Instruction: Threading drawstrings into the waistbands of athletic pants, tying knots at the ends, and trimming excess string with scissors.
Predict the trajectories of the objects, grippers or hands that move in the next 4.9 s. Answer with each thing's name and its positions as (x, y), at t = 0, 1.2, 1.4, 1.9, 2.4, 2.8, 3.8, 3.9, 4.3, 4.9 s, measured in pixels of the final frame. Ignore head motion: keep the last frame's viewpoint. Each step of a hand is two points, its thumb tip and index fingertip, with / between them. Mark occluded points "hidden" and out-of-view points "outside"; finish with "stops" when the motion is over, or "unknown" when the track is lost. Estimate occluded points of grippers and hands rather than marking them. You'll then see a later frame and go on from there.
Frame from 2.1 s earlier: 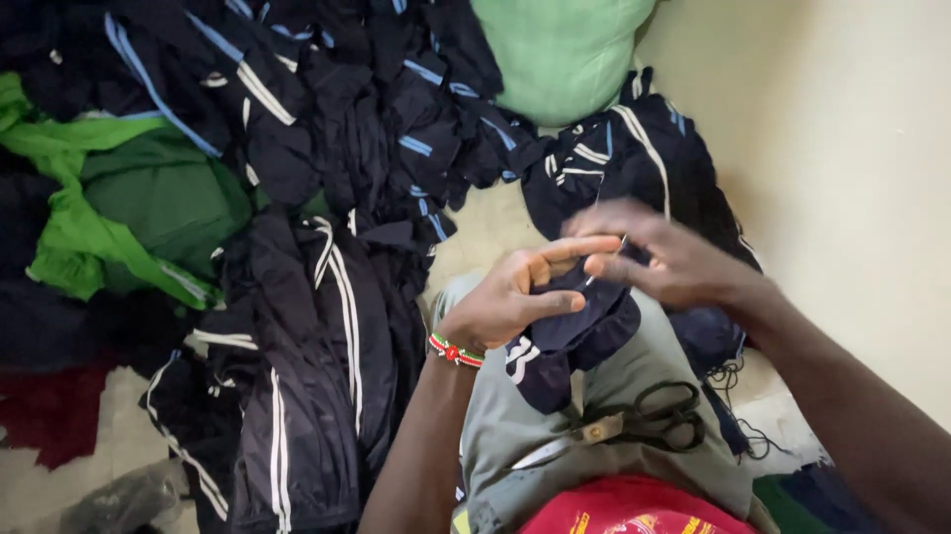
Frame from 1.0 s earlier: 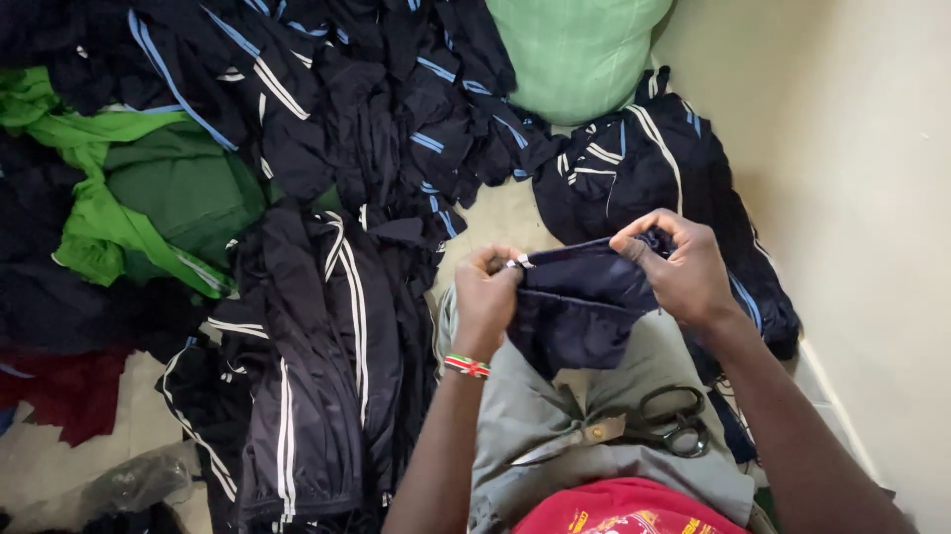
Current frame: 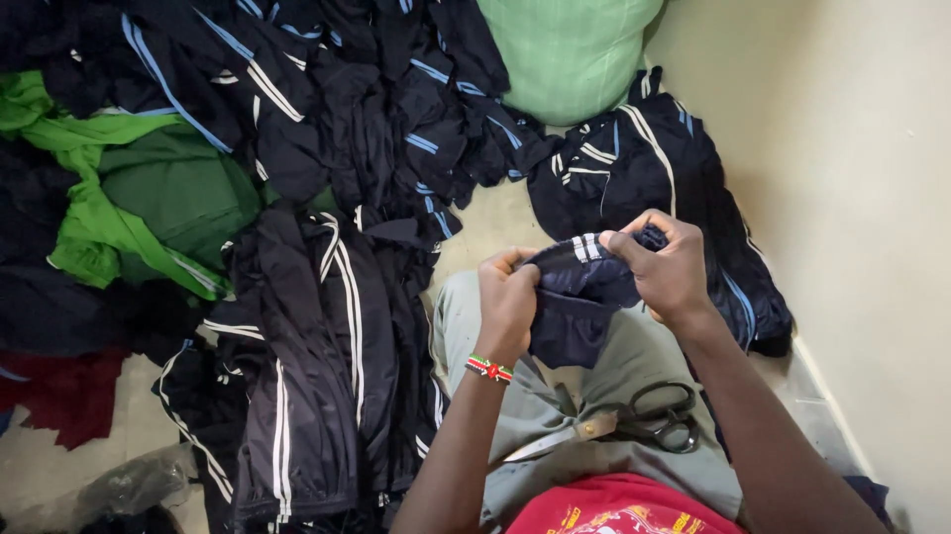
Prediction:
navy track pants with white stripes: (582, 301) (584, 312) (583, 314) (586, 308) (579, 315) (581, 320) (595, 291) (585, 283) (566, 303) (587, 316)
left hand: (536, 277)/(550, 260) (568, 262)/(563, 259) (571, 270)/(565, 261) (553, 288)/(556, 257) (568, 284)/(561, 275) (563, 275)/(566, 271) (510, 245)/(512, 280) (551, 246)/(554, 265) (556, 261)/(562, 245) (569, 278)/(567, 266)
right hand: (604, 238)/(615, 237) (565, 257)/(577, 241) (562, 262)/(578, 246) (578, 248)/(594, 240) (584, 261)/(595, 251) (566, 266)/(579, 254) (679, 260)/(673, 239) (613, 268)/(621, 230) (545, 266)/(548, 241) (575, 281)/(573, 253)

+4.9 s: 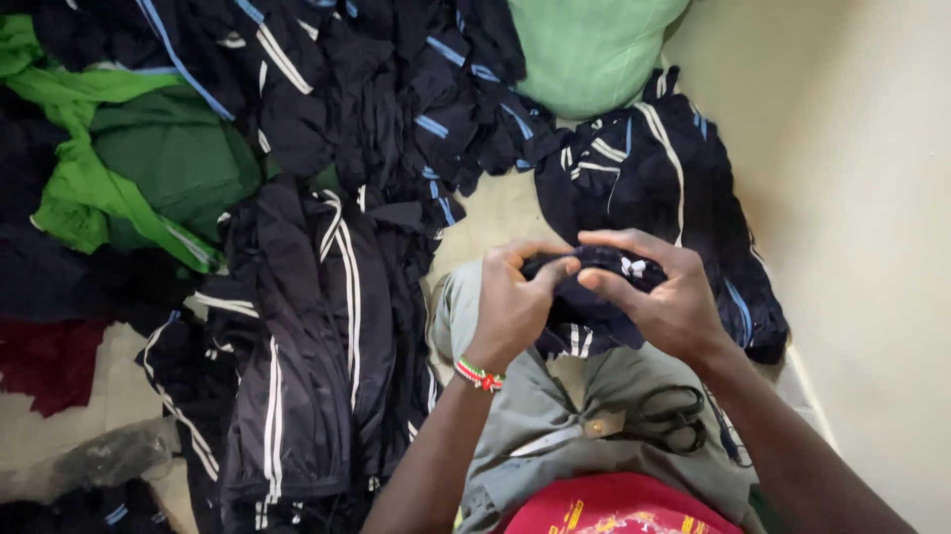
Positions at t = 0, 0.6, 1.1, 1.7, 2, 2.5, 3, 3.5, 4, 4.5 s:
navy track pants with white stripes: (594, 311) (601, 315) (590, 319) (599, 303) (596, 307) (598, 313) (583, 315) (585, 324) (583, 307) (581, 329)
left hand: (578, 272)/(576, 259) (589, 285)/(583, 277) (595, 281)/(572, 286) (551, 278)/(557, 312) (567, 267)/(579, 276) (530, 281)/(555, 251) (562, 269)/(561, 261) (579, 269)/(581, 260) (547, 292)/(559, 272) (593, 280)/(586, 282)
right hand: (585, 275)/(584, 246) (617, 256)/(616, 254) (658, 244)/(610, 276) (677, 225)/(681, 221) (607, 309)/(600, 213) (588, 256)/(591, 246) (578, 273)/(578, 247) (573, 261)/(572, 231) (605, 249)/(620, 248) (588, 228)/(583, 254)

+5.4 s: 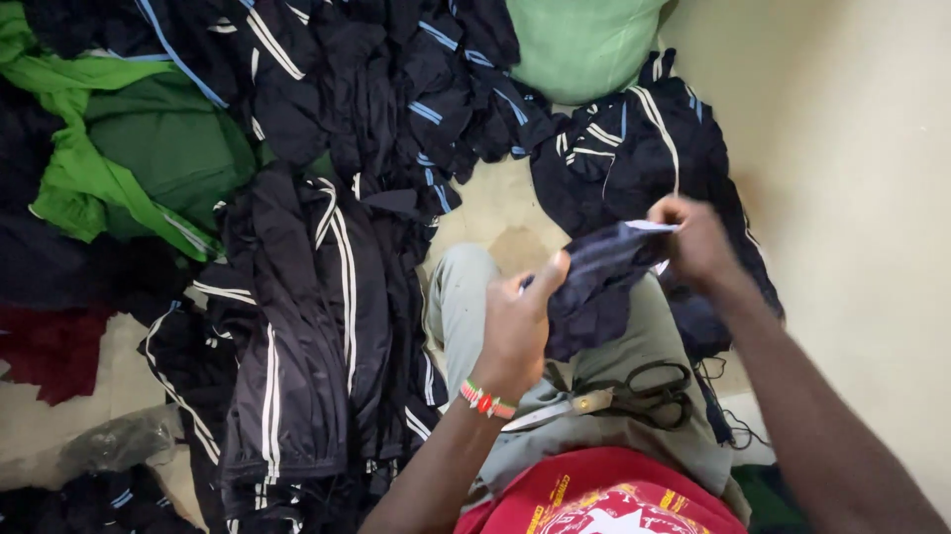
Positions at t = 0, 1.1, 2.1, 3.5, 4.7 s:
navy track pants with white stripes: (597, 289) (587, 289) (609, 301) (606, 283) (630, 270)
left hand: (569, 257)/(560, 299) (500, 272)/(526, 241) (587, 280)/(593, 266) (560, 267)/(575, 293) (583, 283)/(589, 235)
right hand: (652, 239)/(653, 235) (638, 232)/(644, 224) (624, 248)/(632, 246) (705, 267)/(687, 181) (666, 205)/(671, 210)

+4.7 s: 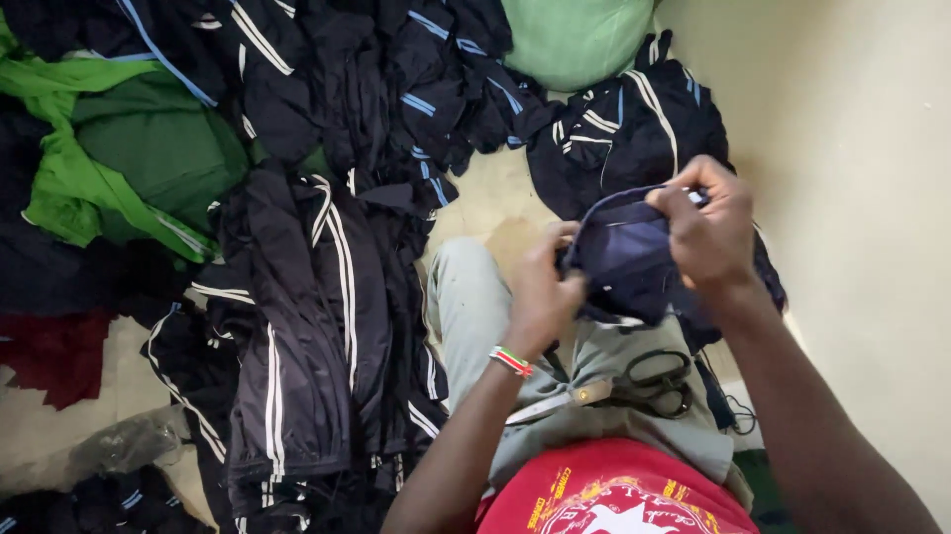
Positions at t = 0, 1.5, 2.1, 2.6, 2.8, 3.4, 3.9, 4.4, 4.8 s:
navy track pants with white stripes: (624, 264) (588, 273) (519, 299) (610, 266) (591, 283) (458, 277) (583, 276) (600, 284) (578, 275)
flat metal threading needle: hidden hidden hidden (712, 168) (672, 186) (847, 205) (643, 200) (683, 189) (648, 195)
navy drawstring cord: hidden hidden hidden (644, 313) (629, 322) (606, 319) (742, 240) (608, 228) (508, 219)
left hand: (577, 279)/(581, 230) (568, 230)/(543, 204) (566, 222)/(582, 267) (565, 254)/(577, 263) (571, 248)/(565, 278) (373, 243)/(384, 253) (540, 250)/(566, 207) (536, 270)/(540, 247) (523, 241)/(531, 200)
right hand: (658, 197)/(663, 201) (600, 212)/(605, 236) (618, 206)/(590, 200) (713, 153)/(693, 168) (696, 166)/(682, 190) (875, 184)/(860, 197) (618, 257)/(636, 246) (657, 246)/(679, 239) (632, 244)/(648, 243)

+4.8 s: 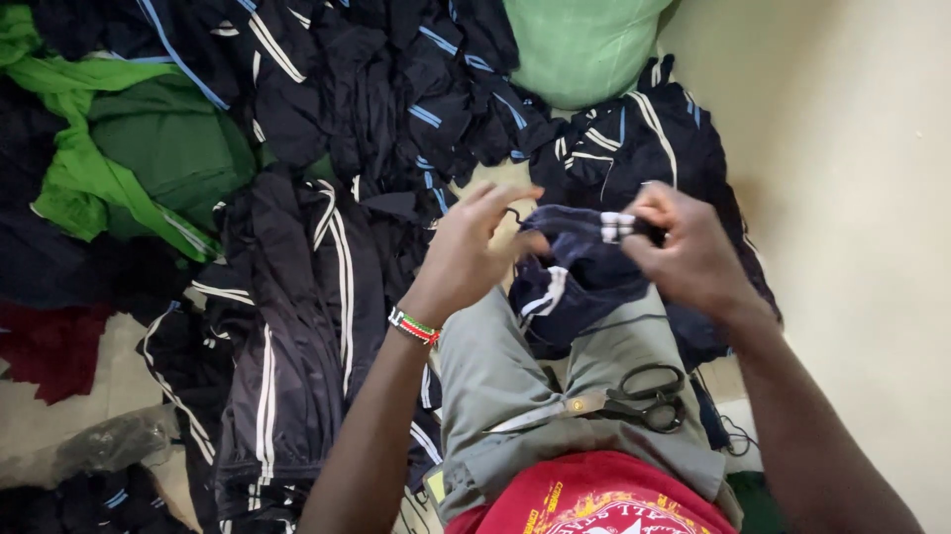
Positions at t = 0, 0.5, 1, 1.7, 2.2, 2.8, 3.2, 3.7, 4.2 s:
navy track pants with white stripes: (580, 274) (527, 232) (573, 274) (634, 273) (617, 263) (604, 267) stops
black-handled tailor's scissors: (602, 400) (602, 400) (602, 400) (602, 400) (602, 400) (589, 432) (583, 419) (537, 342) (584, 418)
flat metal threading needle: (650, 201) (619, 207) (766, 274) (754, 201) hidden hidden hidden (585, 328) hidden
navy drawstring cord: (514, 217) (603, 325) (595, 280) (586, 233) (572, 218) (552, 334) (499, 359) (492, 360) (504, 352)
left hand: (527, 239)/(537, 199) (439, 185)/(429, 203) (386, 225)/(393, 223) (560, 207)/(590, 242) (573, 217)/(580, 237) (477, 263)/(494, 273) (436, 305)/(445, 313) (437, 307)/(443, 318) (416, 307)/(427, 313)
right hand: (633, 246)/(649, 244) (599, 250)/(610, 241) (721, 344)/(758, 313) (715, 206)/(718, 221) (663, 365)/(676, 342) (649, 414)/(656, 407) (663, 391)/(655, 390) (588, 398)/(593, 373) (648, 456)/(644, 403)

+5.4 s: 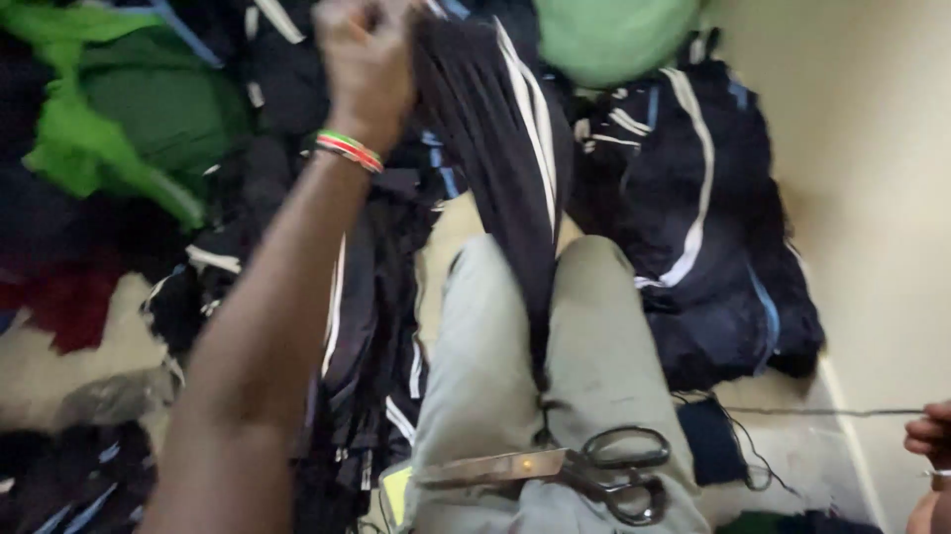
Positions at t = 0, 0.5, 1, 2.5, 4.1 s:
navy track pants with white stripes: (498, 148) (224, 214) (283, 217) stops
flat metal threading needle: hidden hidden hidden outside (546, 63)
navy drawstring cord: (817, 411) (861, 430) outside (556, 167) (798, 285)
left hand: (410, 2)/(400, 29) (66, 411)/(77, 439) (431, 251)/(429, 248) (421, 30)/(422, 35) (518, 109)/(519, 111)

